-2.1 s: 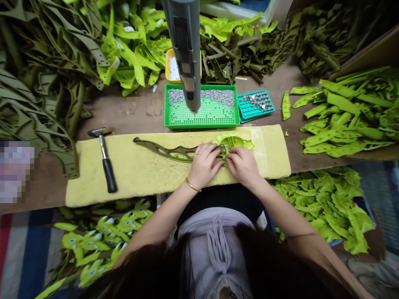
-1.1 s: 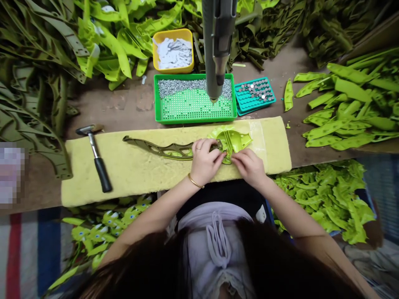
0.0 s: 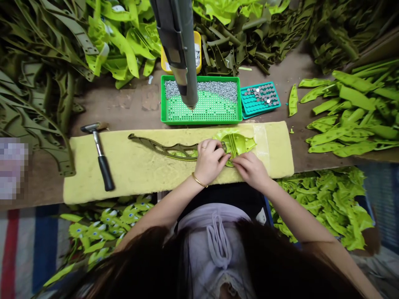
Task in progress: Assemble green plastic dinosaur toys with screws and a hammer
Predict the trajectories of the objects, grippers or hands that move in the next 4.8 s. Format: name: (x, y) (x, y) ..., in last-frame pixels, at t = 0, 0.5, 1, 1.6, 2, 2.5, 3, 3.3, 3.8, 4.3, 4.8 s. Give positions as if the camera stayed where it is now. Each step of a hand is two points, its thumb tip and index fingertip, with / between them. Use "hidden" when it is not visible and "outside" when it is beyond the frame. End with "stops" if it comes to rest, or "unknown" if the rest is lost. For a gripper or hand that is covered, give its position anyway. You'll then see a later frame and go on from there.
green dinosaur face shell with eye: hidden hidden hidden hidden outside (209, 156) (215, 143) stops
green hollow dinosaur half shell: (236, 145) (230, 139) (223, 143) (224, 140) (227, 141) hidden hidden hidden hidden hidden hidden
dark olive openwork limb: (166, 149) (161, 146) (161, 146) (159, 143) (160, 145) (152, 149) (152, 149) (152, 149) (152, 149) (152, 149) (148, 144)
left hand: (229, 155)/(223, 159) (223, 152)/(217, 157) (216, 167)/(213, 152) (214, 165)/(214, 152) (211, 167)/(212, 154) (184, 156)/(194, 146) (181, 165)/(178, 163) (178, 165)/(177, 161) (178, 165)/(177, 161) (177, 149)/(179, 150) (182, 147)/(182, 145)
right hand: (234, 165)/(231, 162) (226, 159)/(226, 161) (237, 59)/(238, 60) outside outside (233, 169)/(227, 135) (230, 153)/(225, 128) (230, 153)/(223, 131) (231, 153)/(224, 132) (231, 152)/(225, 130) (231, 152)/(226, 129)

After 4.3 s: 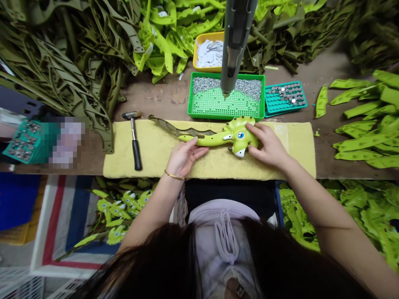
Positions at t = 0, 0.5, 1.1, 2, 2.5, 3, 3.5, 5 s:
dark olive openwork limb: (180, 131) (179, 128) (177, 129) (178, 126) (178, 123) (177, 125) (170, 122) (166, 113)
left hand: (199, 139)/(200, 139) (204, 137)/(204, 135) (217, 155)/(215, 153) (238, 161)/(230, 147) (237, 160)/(229, 146) (235, 159)/(229, 146) (236, 160)/(229, 147) (233, 158)/(233, 147)
right hand: (249, 147)/(245, 125) (249, 147)/(247, 124) (249, 146)/(246, 127) (246, 148)/(246, 128) (242, 159)/(245, 129) (245, 149)/(246, 127) (247, 150)/(248, 127) (248, 148)/(251, 128)

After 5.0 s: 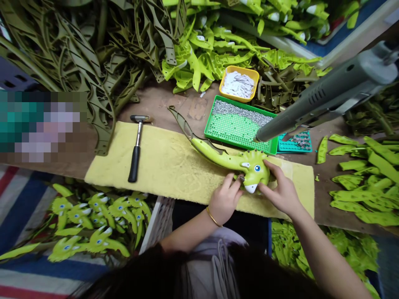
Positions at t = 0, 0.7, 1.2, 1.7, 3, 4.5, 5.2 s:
green dinosaur face shell with eye: (251, 166) (246, 167) (246, 170) (254, 168) (248, 164) (269, 180) (270, 179)
dark olive openwork limb: (192, 135) (191, 138) (187, 143) (192, 126) (190, 159) (200, 162) (210, 156)
left hand: (242, 189)/(243, 177) (244, 190)/(234, 176) (246, 187)/(234, 178) (255, 188)/(241, 178) (236, 168)/(237, 157) (262, 186)/(277, 171) (267, 189)/(280, 163)
right hand: (259, 183)/(263, 163) (254, 183)/(259, 163) (268, 179)/(265, 166) (285, 172)/(275, 182) (273, 175)/(268, 170) unknown

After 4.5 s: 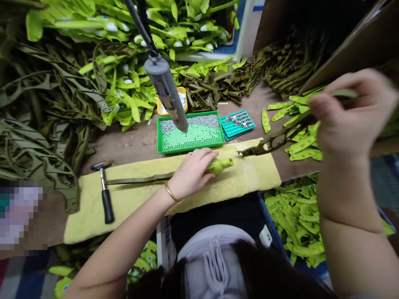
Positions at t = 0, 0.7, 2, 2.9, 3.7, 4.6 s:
green dinosaur face shell with eye: (216, 166) (219, 165) (217, 156) (211, 160) (218, 160) (198, 160)
dark olive openwork limb: (142, 179) (150, 171) (135, 174) (125, 186) (154, 170) (151, 168)
dark olive openwork limb: hidden (301, 144) (264, 113) (253, 109) (296, 115) (245, 120)
small dark olive sleeve: hidden hidden (255, 88) (231, 144) (239, 154) (226, 142)
left hand: (214, 174)/(218, 156) (221, 174)/(221, 149) (218, 163)/(218, 150) (221, 156)/(219, 149) (234, 170)/(222, 157) (232, 150)/(227, 140)

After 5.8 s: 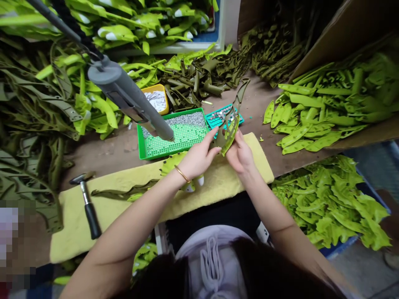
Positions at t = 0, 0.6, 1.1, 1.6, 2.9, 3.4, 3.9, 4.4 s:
green dinosaur face shell with eye: (179, 170) (175, 174) (175, 174) (175, 174) (166, 179) stops
dark olive openwork limb: (125, 194) (119, 195) (118, 195) (118, 195) (107, 188) stops
dark olive openwork limb: (232, 116) (232, 120) (232, 122) (232, 121) (226, 142) (222, 145) (219, 141) (226, 134)
small dark olive sleeve: hidden hidden hidden hidden (207, 160) (196, 172) stops
lime green curved cover piece: (231, 135) (227, 136) (226, 136) (226, 136) (221, 151) (215, 154) hidden hidden
lime green curved cover piece: hidden hidden hidden hidden hidden (250, 137) (216, 160) (213, 158)
left hand: (219, 149)/(217, 128) (217, 151)/(219, 131) (217, 151)/(219, 132) (217, 151)/(218, 132) (213, 168)/(213, 163) (213, 163)/(212, 163) (211, 148)/(214, 160) (214, 153)/(212, 162)

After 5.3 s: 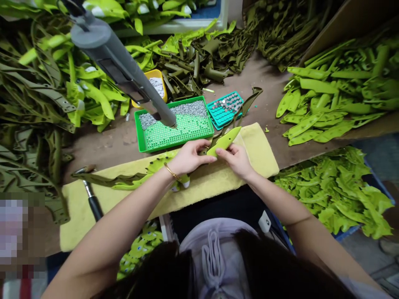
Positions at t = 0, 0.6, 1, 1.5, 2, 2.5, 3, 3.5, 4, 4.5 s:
gray electric screwdriver: (122, 73) (122, 73) (122, 73) (122, 73) (164, 93) (178, 100) (226, 123) (225, 132) (210, 95) (203, 100)
green dinosaur face shell with eye: (163, 169) (159, 175) (174, 177) (155, 174) (146, 170) (148, 170) stops
dark olive openwork limb: (112, 180) (103, 186) (113, 189) (101, 188) (84, 174) (78, 170) (80, 169) (74, 167) (77, 167) (73, 169)
dark olive openwork limb: (236, 119) (245, 127) (239, 121) (219, 142) (201, 148) (201, 148) (208, 143) (207, 144) (203, 146) (203, 148)
small dark olive sleeve: (203, 150) hidden hidden hidden (190, 156) (193, 158) (191, 158) (190, 159) (188, 159) (192, 160)
lime green curved cover piece: (224, 141) (225, 157) (227, 143) (213, 153) (204, 152) (203, 155) (207, 151) (207, 151) (205, 152) (205, 154)
left hand: (219, 160)/(214, 150) (250, 144)/(234, 146) (221, 149)/(209, 155) (212, 164)/(207, 151) (197, 165)/(197, 153) (196, 166)/(198, 154) (196, 165)/(199, 155) (197, 166)/(199, 155) (188, 166)/(195, 156) (191, 166)/(188, 162)
right hand: (216, 151)/(216, 149) (237, 141)/(243, 152) (209, 160)/(213, 167) (207, 139)/(211, 147) (152, 107)/(161, 99) (167, 105)/(173, 99) (221, 124)/(218, 117) (215, 134)/(218, 128) (198, 98)/(201, 95) (192, 99)/(202, 97)

